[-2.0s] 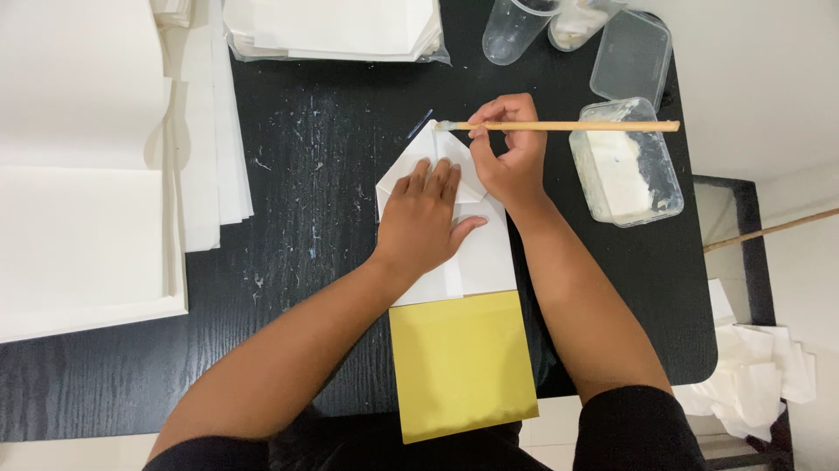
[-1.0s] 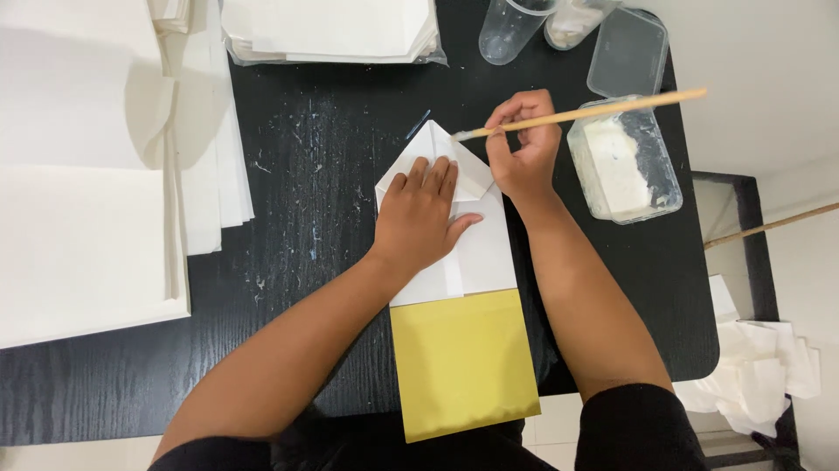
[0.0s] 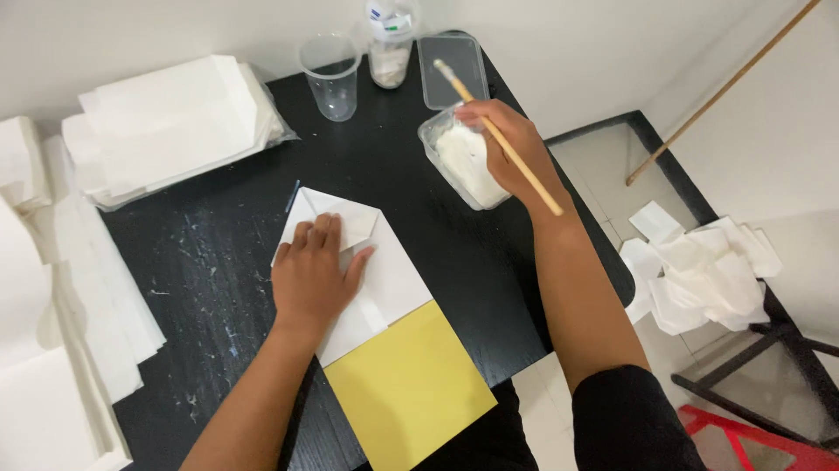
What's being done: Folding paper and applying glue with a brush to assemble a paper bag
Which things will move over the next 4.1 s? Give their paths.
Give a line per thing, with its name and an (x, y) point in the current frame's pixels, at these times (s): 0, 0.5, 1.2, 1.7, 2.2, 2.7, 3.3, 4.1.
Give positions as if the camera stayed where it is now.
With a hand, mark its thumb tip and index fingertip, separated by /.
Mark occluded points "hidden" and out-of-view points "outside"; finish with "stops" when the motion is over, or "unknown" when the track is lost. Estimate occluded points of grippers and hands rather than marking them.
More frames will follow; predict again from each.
wooden glue brush: (498, 136) (480, 150) (452, 163) stops
white folded paper bag: (351, 275) (355, 272) (356, 269) (351, 261) (332, 257) (327, 274) (334, 274) (335, 274)
left hand: (372, 250)/(336, 217) (366, 241)/(335, 218) (328, 236)/(282, 206) (327, 239)/(271, 208) (312, 231)/(260, 188) (291, 230)/(262, 191) (269, 229)/(273, 188) (306, 247)/(282, 194)
right hand: (483, 118)/(456, 112) (506, 146)/(457, 132) (422, 177)/(402, 167) (338, 203)/(355, 195) (322, 212)/(324, 173) (310, 240)/(311, 181) (329, 221)/(321, 166) (316, 218)/(312, 171)

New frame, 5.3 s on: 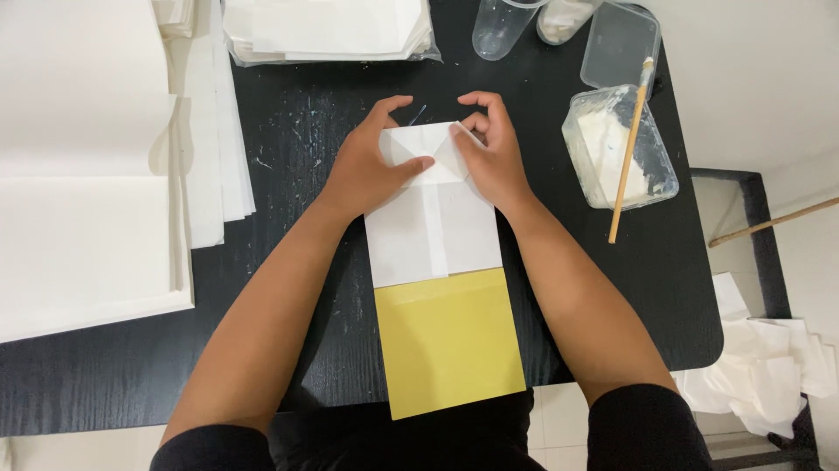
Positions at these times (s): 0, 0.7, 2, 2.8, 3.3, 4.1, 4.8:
white folded paper bag: (430, 201) (428, 202) (429, 201) (415, 224) (428, 190) (426, 187) (423, 193)
yellow cardboard template: (442, 297) (438, 298) (436, 297) (430, 320) (433, 287) stops
left hand: (425, 165)/(408, 100) (407, 143)/(402, 93) (414, 140)/(403, 99) (413, 151)/(418, 149) (397, 123)/(391, 110) (415, 144)/(411, 98) (398, 122)/(407, 95)
right hand: (458, 129)/(465, 103) (433, 146)/(460, 107) (447, 130)/(464, 104) (412, 174)/(431, 115) (436, 143)/(452, 103) (459, 131)/(439, 127) (423, 181)/(429, 120)

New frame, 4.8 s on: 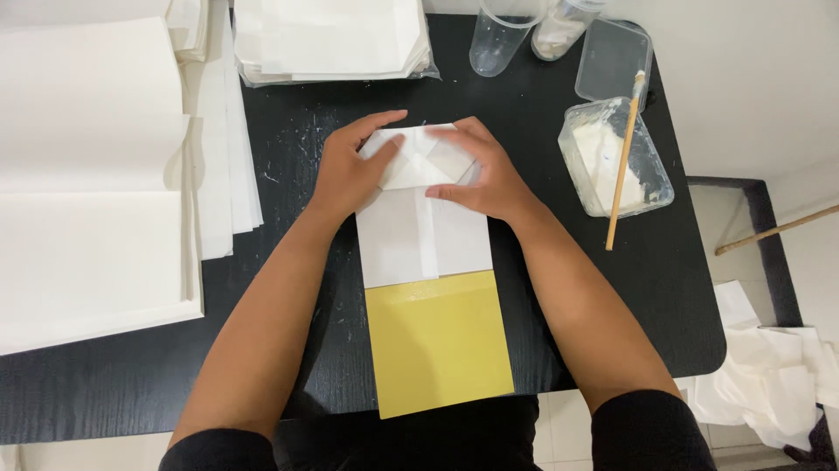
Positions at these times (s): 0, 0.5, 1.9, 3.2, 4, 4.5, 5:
white folded paper bag: (423, 204) (417, 197) (425, 191) (457, 131) (553, 70) (347, 136) (343, 24)
yellow cardboard template: (431, 298) (428, 294) (425, 295) (369, 210) (396, 234) (393, 252) (396, 235)
left hand: (399, 137)/(406, 112) (351, 118)/(375, 100) (413, 126)/(400, 131) (363, 196)/(343, 192) (372, 226)/(322, 163) (367, 154)/(401, 136) (327, 35)/outside
right hand: (423, 192)/(428, 134) (422, 196)/(445, 105) (450, 127)/(465, 136) (542, 74)/(543, 96) (629, 56)/(676, 23) (454, 116)/(436, 93) (435, 145)/(429, 133)

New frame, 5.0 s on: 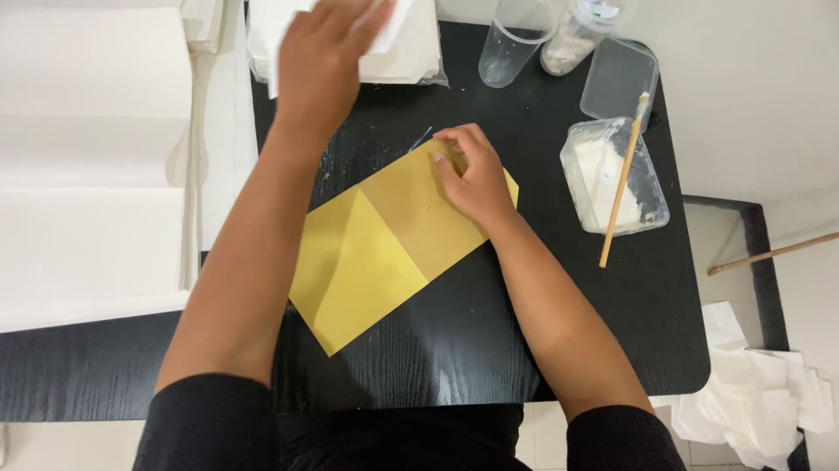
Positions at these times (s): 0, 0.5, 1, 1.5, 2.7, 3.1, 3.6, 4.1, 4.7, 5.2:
yellow cardboard template: (393, 238) (396, 233) (398, 230) (398, 230) (325, 260) stops
white paper sheet: hidden hidden hidden hidden (55, 117) (54, 115) (46, 160) (31, 175) (227, 138) (499, 183)
left hand: (337, 38)/(392, 3) (381, 67)/(414, 30) (435, 87)/(436, 33) (447, 80)/(430, 21) (54, 192)/outside (59, 196)/(1, 175) outside outside outside/(42, 150) (360, 210)/(401, 147)
right hand: (437, 153)/(432, 140) (438, 154)/(433, 141) (437, 154)/(431, 142) (436, 155)/(430, 143) (163, 191)/(186, 165) (150, 158)/(162, 137) (166, 212)/(156, 227) (134, 233)/(124, 247) (305, 145)/(329, 130) (590, 135)/(612, 109)

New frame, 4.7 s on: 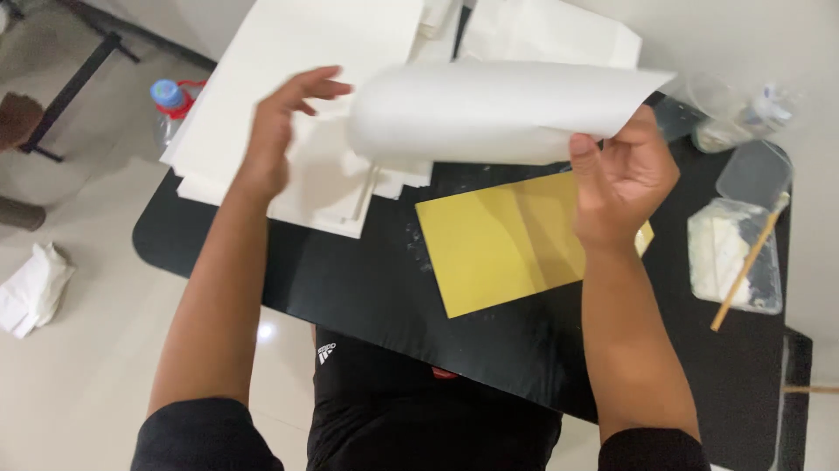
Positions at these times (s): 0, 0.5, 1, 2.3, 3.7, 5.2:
white paper sheet: (505, 111) (692, 221) (671, 348) (578, 205) (599, 228) (605, 230)
left hand: (281, 113)/(337, 72) (574, 203)/(589, 165) (629, 238)/(645, 229) (499, 161)/(496, 131) (553, 215)/(546, 165) (584, 198)/(572, 147)
right hand: (580, 137)/(592, 132) (811, 206)/(826, 192) (692, 226)/(700, 207) (673, 223)/(679, 207) (684, 220)/(693, 209) (657, 226)/(658, 205)

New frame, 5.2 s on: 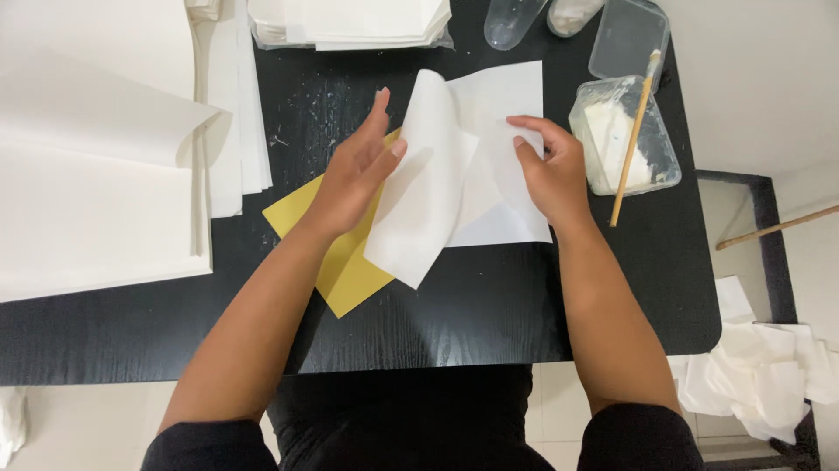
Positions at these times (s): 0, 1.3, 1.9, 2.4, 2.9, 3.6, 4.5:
yellow cardboard template: (351, 249) (351, 249) (351, 249) (351, 249) (351, 249) (415, 199) (354, 201)
white paper sheet: (459, 167) (453, 141) (440, 142) (449, 142) (458, 142) (668, 76) (630, 82)
left hand: (404, 146)/(382, 91) (378, 175)/(399, 128) (365, 136)/(378, 102) (463, 250)/(469, 185) (439, 194)/(446, 155) (471, 146)/(480, 102) (351, 66)/(338, 59)
right hand: (519, 140)/(512, 118) (504, 142)/(516, 111) (494, 142)/(510, 114) (492, 142)/(526, 104) (494, 140)/(528, 113) (685, 106)/(720, 88) (655, 113)/(655, 75)

